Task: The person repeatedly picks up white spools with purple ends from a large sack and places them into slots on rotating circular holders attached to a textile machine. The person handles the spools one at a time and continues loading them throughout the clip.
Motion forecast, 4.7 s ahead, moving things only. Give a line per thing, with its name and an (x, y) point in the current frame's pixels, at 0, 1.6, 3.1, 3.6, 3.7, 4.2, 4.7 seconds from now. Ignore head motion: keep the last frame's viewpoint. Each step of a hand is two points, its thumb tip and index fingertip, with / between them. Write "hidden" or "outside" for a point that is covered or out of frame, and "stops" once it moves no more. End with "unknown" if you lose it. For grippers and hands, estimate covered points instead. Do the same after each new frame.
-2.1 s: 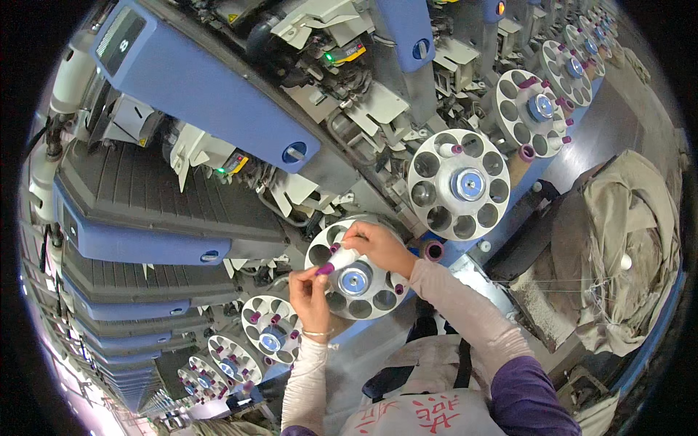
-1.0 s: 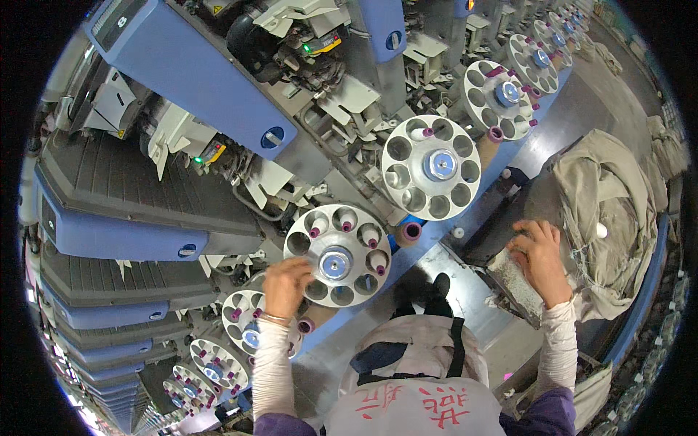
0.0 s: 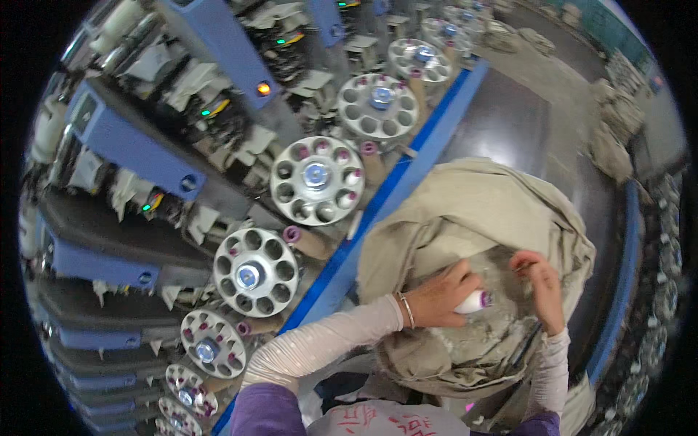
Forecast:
crumpled beige cloth sack: (474, 278) (474, 278) (585, 68) (515, 136) stops
white spool with purple ends: hidden hidden hidden (562, 153) (560, 150) (584, 173) (606, 136)
white spool with purple ends: hidden hidden hidden (573, 139) (573, 139) (560, 132) (548, 46)
white spool with purple ends: hidden hidden hidden (555, 158) (554, 156) (536, 150) (543, 67)
left hand: (462, 315)/(477, 288) (148, 344)/(140, 338) outside (509, 145)/(517, 142) (544, 158)/(552, 153) (542, 147)/(557, 139) (539, 40)/(528, 17)
right hand: (533, 261)/(514, 253) (272, 317)/(277, 315) unknown

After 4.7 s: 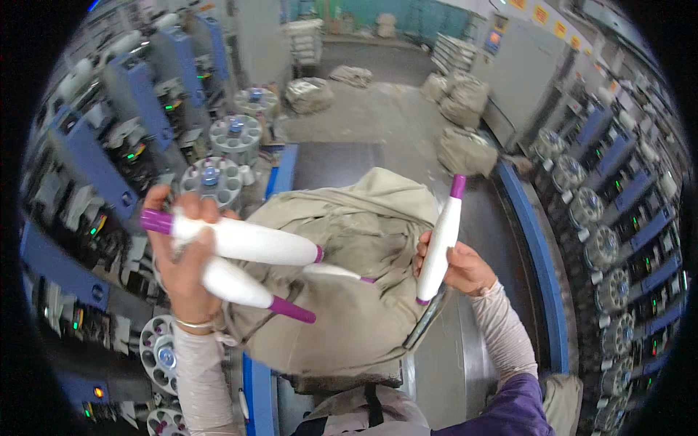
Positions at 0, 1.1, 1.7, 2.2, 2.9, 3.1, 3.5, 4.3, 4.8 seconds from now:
white spool with purple ends: (441, 241) outside outside stops
white spool with purple ends: (238, 239) hidden hidden hidden outside stops
white spool with purple ends: (249, 290) outside outside outside outside outside outside outside outside
right hand: (449, 250)/(420, 241) outside outside outside outside outside outside outside outside

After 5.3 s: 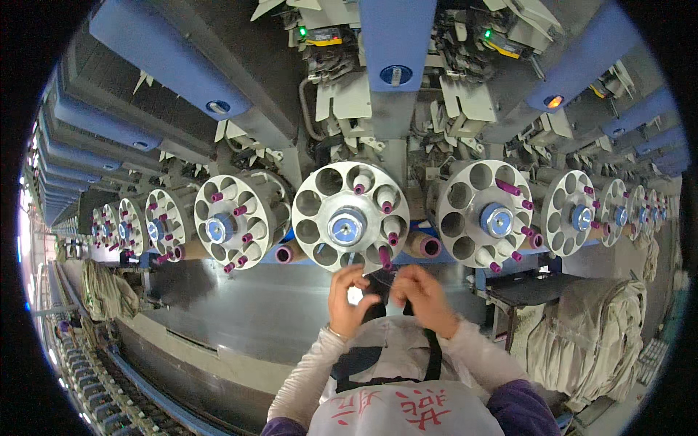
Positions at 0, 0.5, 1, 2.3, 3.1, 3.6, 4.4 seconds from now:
white spool with purple ends: (386, 198) (369, 208) hidden hidden hidden hidden hidden
white spool with purple ends: hidden hidden hidden hidden (622, 349) (601, 359) (642, 269)
left hand: (377, 292)/(360, 270) (341, 232)/(342, 222) (388, 243)/(388, 220) (531, 129)/(515, 122) (636, 284)/(637, 285) (605, 351)/(609, 355) (654, 254)/(654, 252)
right hand: (401, 279)/(399, 286) (435, 204)/(429, 204) (393, 206)/(392, 200) (541, 337)/(544, 329) (613, 370)/(614, 366) (627, 358)/(629, 351) (653, 343)/(650, 343)

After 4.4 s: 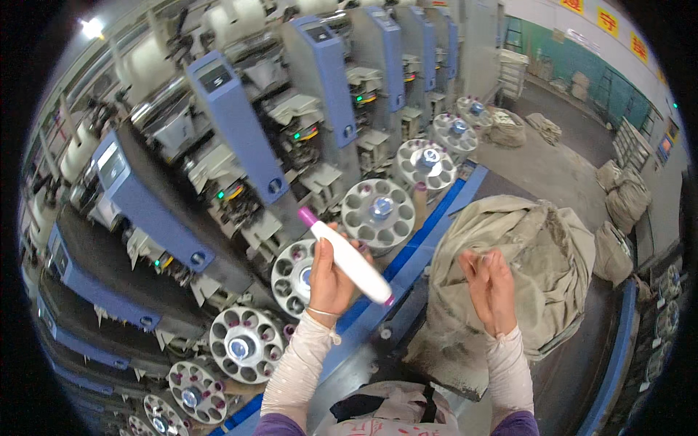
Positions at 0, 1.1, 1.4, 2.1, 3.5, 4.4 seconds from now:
crumpled beige cloth sack: (515, 272) (515, 272) (515, 272) (515, 272) (515, 272) (532, 226)
full beige sack of spools with metal handles: (463, 349) (463, 349) (463, 349) (463, 349) hidden (495, 289)
dark metal trolley: (442, 365) hidden hidden hidden (418, 344) (469, 311)
white spool with purple ends: (346, 256) (266, 423) (242, 380) hidden hidden hidden
left hand: (320, 241)/(339, 228) (274, 415)/(264, 414) (248, 380)/(237, 380) (238, 328)/(242, 338) (402, 319)/(398, 318) (425, 279)/(421, 279)
right hand: (493, 252)/(485, 259) (236, 351)/(238, 348) (286, 317)/(281, 302) (376, 356)/(382, 353) (578, 343)/(590, 336) (587, 261)/(591, 262)

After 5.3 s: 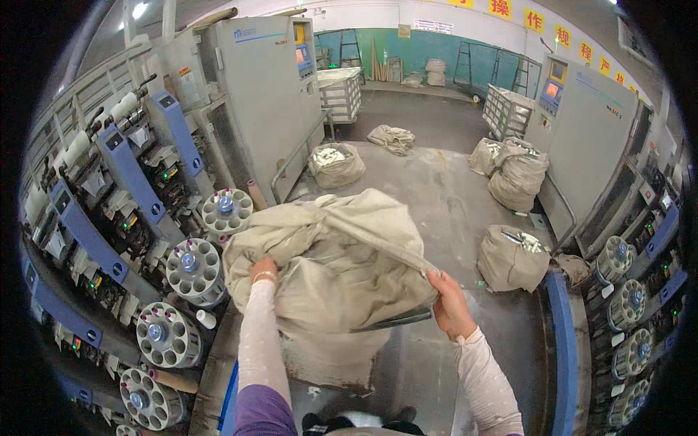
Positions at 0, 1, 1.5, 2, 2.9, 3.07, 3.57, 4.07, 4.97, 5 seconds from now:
crumpled beige cloth sack: (327, 262) (527, 188) (438, 121) (364, 201) stops
white spool with purple ends: hidden hidden (278, 231) (275, 226) (241, 200) (244, 206) stops
white spool with purple ends: hidden hidden hidden hidden (270, 206) (276, 212) (257, 205) (255, 207) stops
left hand: (276, 265)/(272, 261) (309, 138)/(303, 134) (305, 257)/(303, 256) (298, 257)/(295, 252) (254, 194)/(251, 202) (265, 191)/(257, 214) (259, 195)/(250, 195) (247, 196)/(241, 196) (262, 192)/(251, 199) (267, 201)/(257, 205)
right hand: (431, 272)/(423, 271) (540, 151)/(549, 141) (417, 92)/(417, 79) (293, 211)/(288, 216) (243, 197)/(235, 195) (248, 190)/(232, 190) (224, 149)/(228, 150) (229, 174)/(224, 172) (223, 190)/(223, 191) (223, 197)/(223, 198)

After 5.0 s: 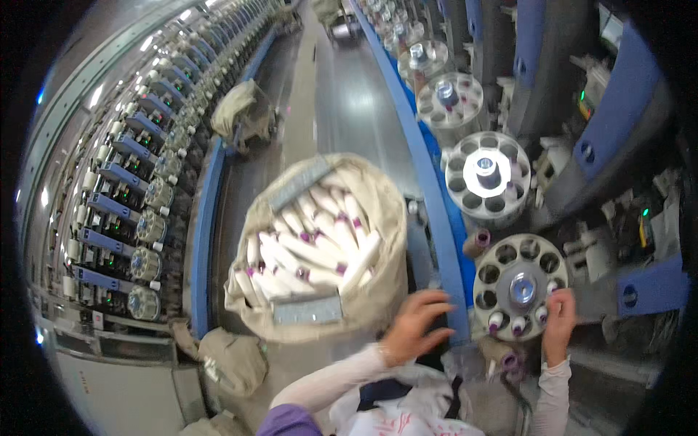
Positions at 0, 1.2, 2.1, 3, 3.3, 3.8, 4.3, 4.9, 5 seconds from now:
white spool with purple ends: hidden (487, 305) hidden (492, 274) (492, 274) (487, 273) (466, 268) (495, 268) (495, 268)
white spool with purple ends: hidden (398, 256) (463, 247) (467, 295) (464, 296) (491, 294) stops
white spool with purple ends: hidden (363, 257) (435, 268) (422, 301) (425, 310) (466, 278) (440, 267) (456, 218) (457, 215)
left hand: (444, 330)/(447, 305) (357, 214)/(366, 206) (422, 207)/(432, 213) (437, 293)/(436, 281) (442, 303)/(440, 290) (477, 281)/(479, 270) (459, 275)/(459, 260) (411, 168)/(422, 179) (406, 168)/(418, 179)
right hand: (551, 303)/(553, 302) (497, 297)/(496, 288) (536, 286)/(525, 285) (500, 314)/(499, 317) (457, 293)/(457, 290) (520, 331)/(520, 328) (469, 274)/(469, 273) (536, 268)/(531, 271) (572, 280)/(567, 282)

